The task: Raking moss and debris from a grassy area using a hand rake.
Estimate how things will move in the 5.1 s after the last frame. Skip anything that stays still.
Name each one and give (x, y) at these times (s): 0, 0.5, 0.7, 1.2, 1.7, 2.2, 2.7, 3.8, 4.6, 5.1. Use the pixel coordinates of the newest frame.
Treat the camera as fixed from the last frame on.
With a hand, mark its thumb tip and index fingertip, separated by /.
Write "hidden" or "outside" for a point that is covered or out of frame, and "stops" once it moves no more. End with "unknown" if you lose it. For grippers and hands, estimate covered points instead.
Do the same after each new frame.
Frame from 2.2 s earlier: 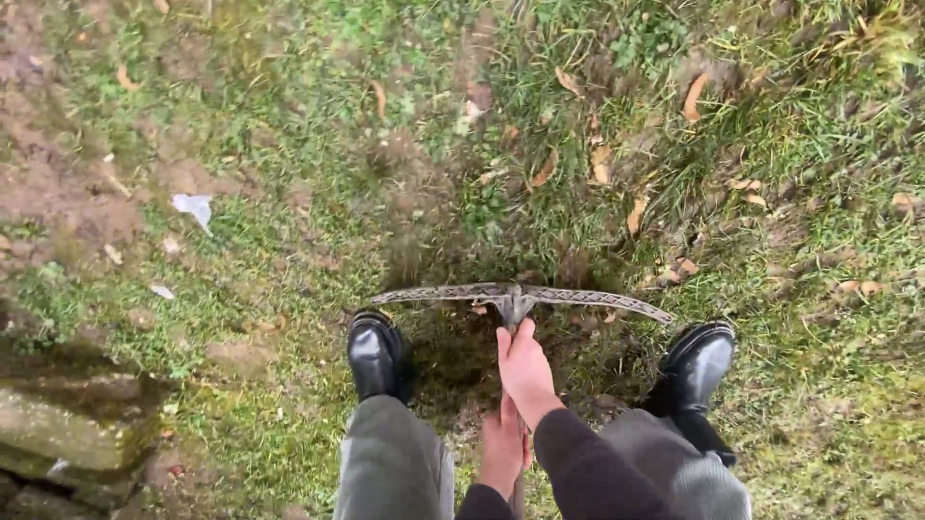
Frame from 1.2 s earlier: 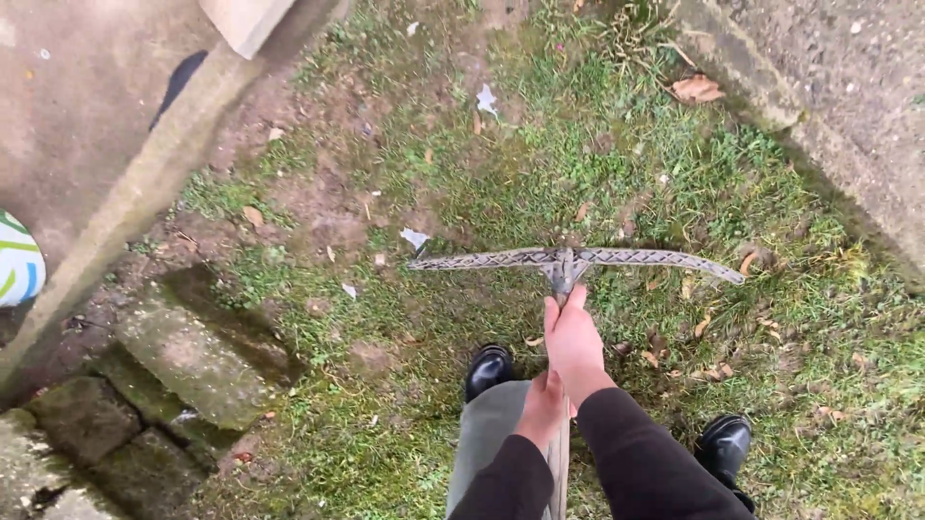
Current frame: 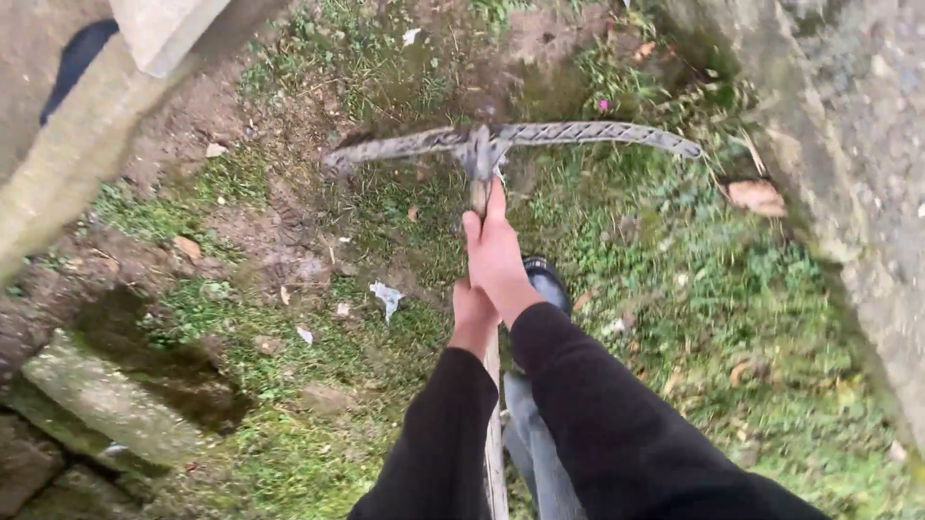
wooden-handled rake: (481, 156) (435, 18) (428, 102) (421, 293) (264, 213) (374, 356) (221, 275) (382, 358) (355, 191) (434, 325)
left hand: (481, 261)/(496, 269) (455, 129)/(484, 150) (440, 206)/(465, 226) (441, 375)/(462, 388) (307, 266)/(344, 286) (398, 407)/(427, 414) (254, 335)/(290, 325) (424, 414)/(442, 407) (377, 283)/(401, 290) (433, 397)/(450, 412)
right hand: (474, 213)/(501, 180) (442, 69)/(456, 74) (416, 151)/(437, 148) (403, 337)/(424, 327) (266, 235)/(282, 213) (377, 393)/(392, 382) (236, 288)/(244, 275) (384, 393)/(399, 386) (359, 232)/(380, 220) (415, 366)/(438, 363)

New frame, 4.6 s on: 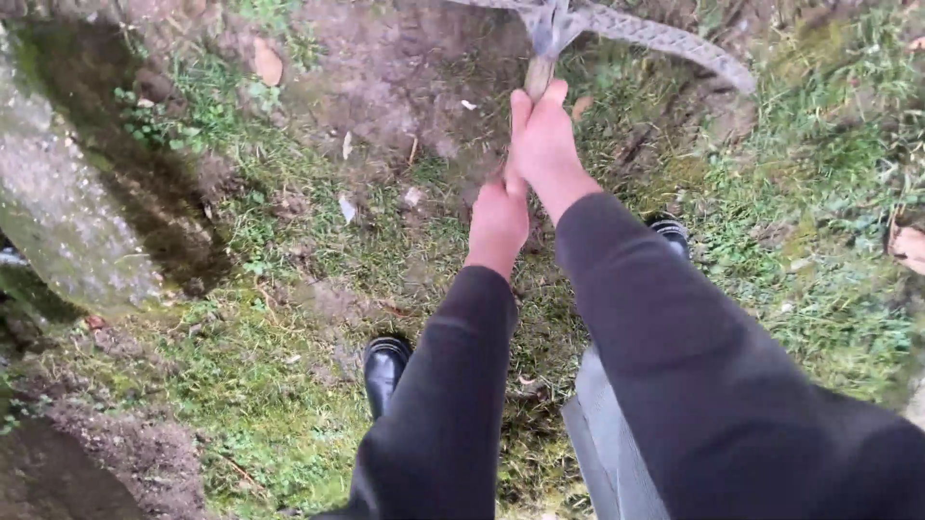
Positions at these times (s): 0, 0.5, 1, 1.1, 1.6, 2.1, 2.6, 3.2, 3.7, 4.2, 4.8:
wooden-handled rake: (551, 32) (519, 256) (652, 184) (773, 112) (742, 225) outside (806, 255) outside (882, 261) (727, 309) (709, 311)
left hand: (517, 169)/(520, 195) (483, 338)/(488, 361) (557, 275)/(559, 289) (657, 220)/(641, 252) (727, 296)/(691, 312) (830, 215)/(783, 240) (764, 310)/(726, 309) (902, 288)/(835, 313) (763, 316)/(742, 349) (661, 379)/(612, 387) (617, 372)/(581, 382)
right hand: (517, 94)/(542, 92) (494, 293)/(511, 300) (652, 241)/(660, 239) (745, 166)/(749, 166) (727, 268)/(716, 267) (909, 178)/(880, 185) (761, 278)/(749, 278) (858, 332)/(896, 263) (755, 304)/(795, 263) (644, 365)/(664, 309) (640, 374)/(653, 317)

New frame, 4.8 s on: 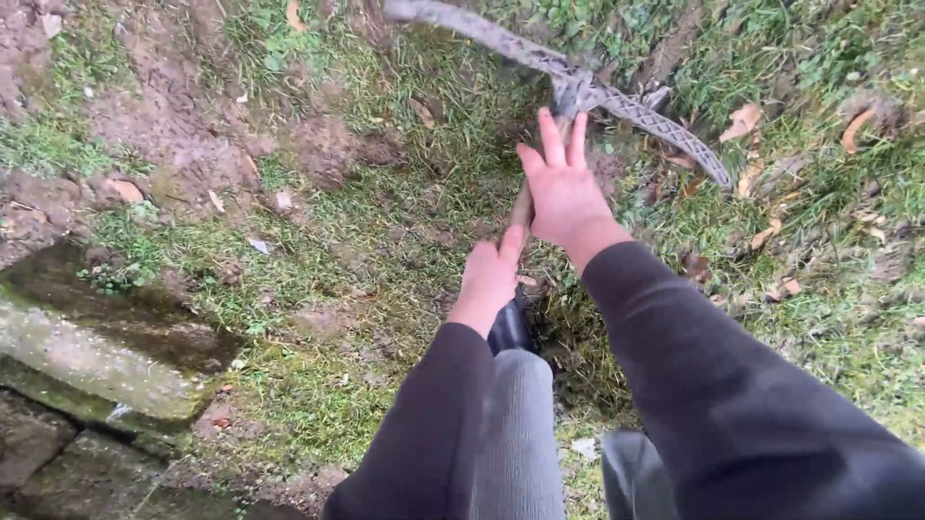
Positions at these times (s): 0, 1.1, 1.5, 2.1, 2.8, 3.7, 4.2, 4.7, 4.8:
wooden-handled rake: (571, 94) (757, 155) (689, 210) (745, 265) (676, 308) (731, 397) (646, 375) (757, 446) (753, 435)
left hand: (519, 229)/(515, 261) (744, 173)/(726, 229) (613, 297)/(592, 344) (649, 353)/(627, 415) (638, 389)/(586, 388) (658, 432)/(653, 398) (586, 426)/(538, 424) (702, 476)/(642, 443) (698, 454)/(645, 445)
right hand: (551, 213)/(525, 149) (733, 202)/(770, 109) (617, 315)/(619, 274) (680, 376)/(672, 316) (588, 367)/(603, 316) (633, 405)/(656, 385) (550, 403)/(572, 378) (652, 438)/(684, 422) (651, 430)/(674, 410)

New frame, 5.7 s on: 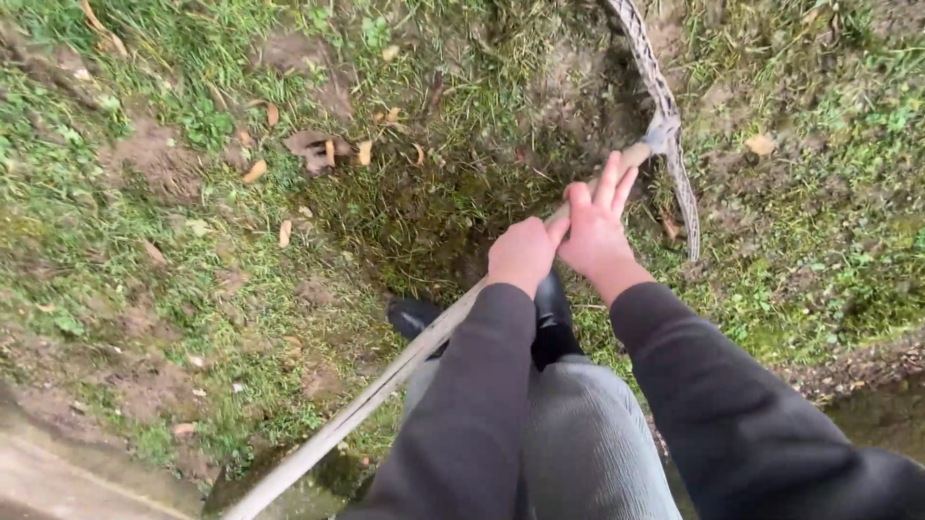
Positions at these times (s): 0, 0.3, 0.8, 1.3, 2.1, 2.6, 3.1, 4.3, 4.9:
wooden-handled rake: (659, 136) (632, 145) (458, 179) (447, 237) (794, 317) (724, 331) (505, 260) (862, 486) outside
left hand: (568, 216)/(549, 242) (538, 215)/(515, 234) (363, 242)/(343, 266) (345, 310)/(331, 352) (741, 325)/(697, 341) (647, 328)/(605, 343) (408, 268)/(370, 293) (751, 512)/outside (901, 370)/(844, 396)
right hand: (570, 233)/(568, 201) (540, 220)/(541, 196) (371, 245)/(361, 222) (357, 312)/(360, 300) (711, 310)/(722, 301) (630, 324)/(643, 319) (391, 280)/(420, 264) (694, 512)/(787, 507) (860, 385)/(911, 361)

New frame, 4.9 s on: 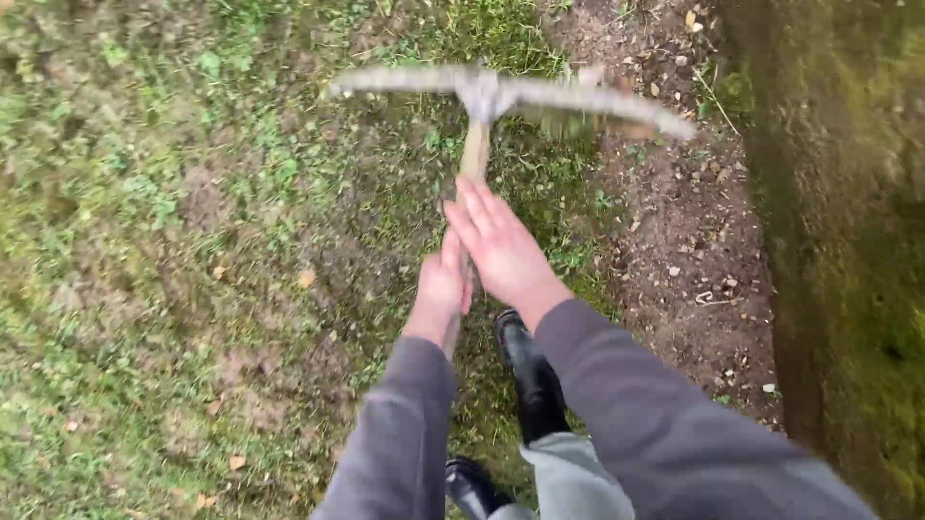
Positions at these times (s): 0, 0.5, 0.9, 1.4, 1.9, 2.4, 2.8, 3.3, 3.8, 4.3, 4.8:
wooden-handled rake: (484, 100) (485, 49) (479, 191) (461, 49) (462, 222) (419, 362) (428, 410) (439, 328) (397, 327) (342, 468) (360, 418)
left hand: (450, 222)/(480, 277) (470, 138)/(478, 198) (453, 298)/(461, 336) (444, 148)/(460, 189) (440, 314)/(455, 347) (384, 446)/(392, 466) (406, 507)/outside (431, 341)/(442, 379) (375, 402)/(375, 440) outside outside
right hand: (489, 238)/(446, 204) (464, 143)/(455, 121) (454, 280)/(454, 276) (454, 151)/(450, 130) (464, 302)/(449, 283) (405, 434)/(399, 408) (423, 492)/(411, 472) (446, 315)/(440, 306) (396, 383)/(377, 374) outside (353, 493)/(344, 487)

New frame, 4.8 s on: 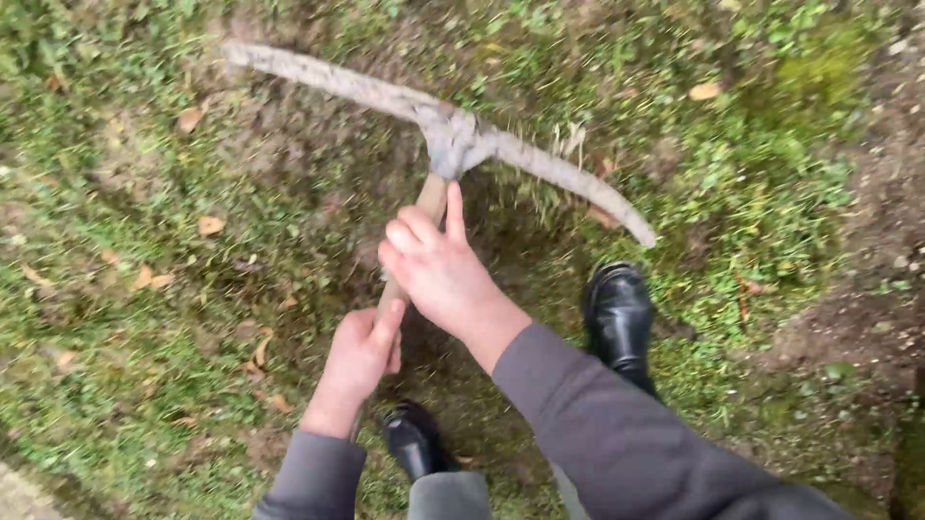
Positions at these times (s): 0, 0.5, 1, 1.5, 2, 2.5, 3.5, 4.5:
wooden-handled rake: (452, 144) outside (394, 205) (358, 313) (716, 211) (847, 206) (819, 256) (654, 266)
left hand: (401, 300)/(390, 368) (505, 82)/(490, 159) (361, 346)/(363, 319) (306, 432)/(311, 466) (631, 313)/(594, 349) (741, 266)/(676, 285) (719, 312)/(656, 314) (564, 356)/(533, 393)
right hand: (410, 268)/(398, 254) (500, 98)/(494, 72) (372, 295)/(355, 294) (324, 410)/(315, 404) (610, 291)/(608, 281) (717, 241)/(723, 242) (708, 298)/(702, 281) (551, 319)/(547, 317)

